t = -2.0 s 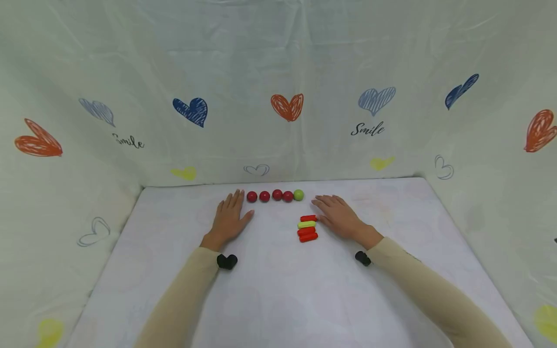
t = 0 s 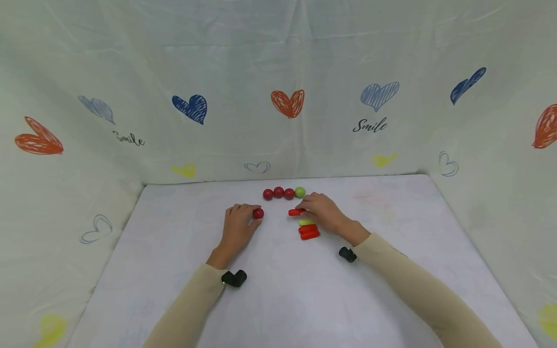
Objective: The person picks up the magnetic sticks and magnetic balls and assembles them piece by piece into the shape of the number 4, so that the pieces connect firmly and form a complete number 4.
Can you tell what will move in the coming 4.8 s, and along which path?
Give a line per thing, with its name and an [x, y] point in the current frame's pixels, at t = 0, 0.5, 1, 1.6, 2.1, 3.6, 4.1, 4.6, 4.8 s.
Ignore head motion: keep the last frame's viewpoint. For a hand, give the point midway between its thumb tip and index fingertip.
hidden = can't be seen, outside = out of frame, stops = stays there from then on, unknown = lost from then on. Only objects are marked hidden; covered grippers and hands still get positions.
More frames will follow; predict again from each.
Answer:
red magnetic ball: [259, 214] [264, 219] [267, 222] [264, 224] [263, 224] [261, 226] [257, 226] stops
green magnetic ball: [300, 192] [300, 192] [300, 192] [300, 192] [299, 193] [291, 220] [287, 229] [275, 246] [269, 249]
red magnetic stick: [296, 212] [284, 217] [280, 221] [279, 223] [278, 223] [276, 222] [272, 228] [264, 236] [261, 235]
left hand: [257, 215] [264, 221] [266, 225] [264, 226] [263, 227] [261, 228] [257, 229] stops
right hand: [296, 215] [285, 219] [281, 223] [292, 205] [297, 196] [286, 223] [281, 232] [268, 248] [264, 250]

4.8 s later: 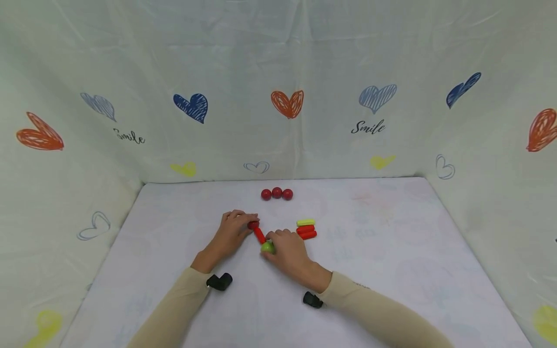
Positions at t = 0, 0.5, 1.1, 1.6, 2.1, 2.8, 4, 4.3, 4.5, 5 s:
red magnetic ball: [253, 224] [258, 220] [264, 219] [266, 218] [260, 216] stops
green magnetic ball: [267, 248] [255, 249] [263, 249] [265, 248] [261, 246] stops
green magnetic stick: [305, 222] [305, 222] [300, 223] [303, 222] [300, 220] [277, 236] stops
left hand: [252, 227] [255, 224] [261, 249] [265, 252] [261, 249] stops
right hand: [262, 250] [257, 253] [297, 226] [304, 224] [300, 222] [275, 239] [285, 209] [289, 200] [288, 199] [284, 200]

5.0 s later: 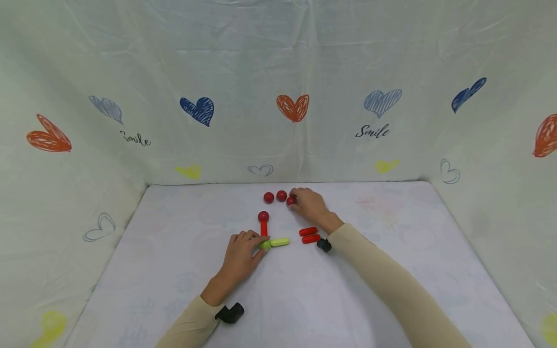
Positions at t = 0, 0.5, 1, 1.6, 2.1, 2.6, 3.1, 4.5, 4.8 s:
red magnetic ball: [291, 200] [289, 215] [290, 231] [288, 234] stops
red magnetic stick: [308, 231] [308, 231] [308, 231] [308, 231] [308, 231] [308, 231] [305, 233] [301, 225] [296, 223]
right hand: [287, 203] [285, 218] [286, 234] [284, 238] [284, 240] [293, 235] [302, 235] [297, 226] [291, 219]

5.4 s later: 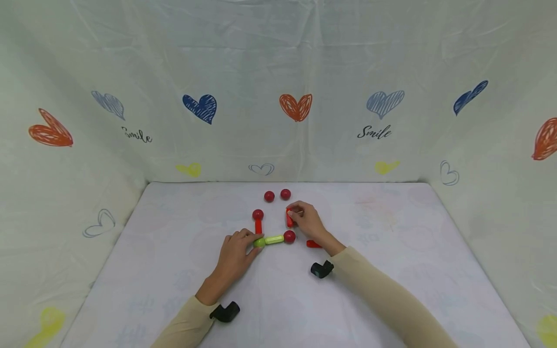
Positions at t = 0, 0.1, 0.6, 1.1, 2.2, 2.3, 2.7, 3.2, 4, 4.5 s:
right hand: [286, 213] [285, 213] [283, 216] [285, 218] [288, 222] [288, 222] [291, 222] [296, 214] [295, 200] [291, 194]

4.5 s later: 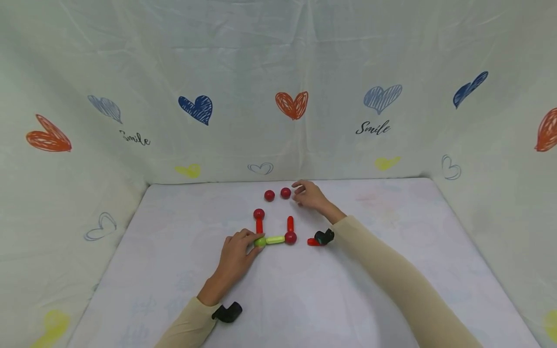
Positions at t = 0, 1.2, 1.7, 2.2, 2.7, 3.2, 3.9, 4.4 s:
red magnetic ball: [285, 193] [285, 195] [285, 198] [291, 202] [296, 207] [295, 208] [290, 210] [290, 211]
left hand: [259, 244] [259, 244] [259, 243] [259, 244] [280, 242] [290, 241] stops
right hand: [290, 193] [280, 196] [280, 199] [286, 202] [292, 207] [291, 210] [287, 210] [299, 224]

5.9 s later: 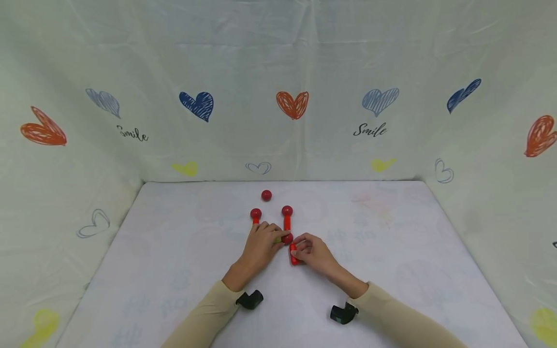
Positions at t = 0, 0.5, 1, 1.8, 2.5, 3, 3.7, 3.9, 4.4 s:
red magnetic ball: [266, 195] [266, 195] [266, 195] [266, 195] [266, 195] [266, 195] [265, 195] [266, 195] [279, 193]
right hand: [290, 251] [289, 251] [295, 237] [287, 199] [270, 191] [265, 191] [259, 196] [261, 196] [274, 194]

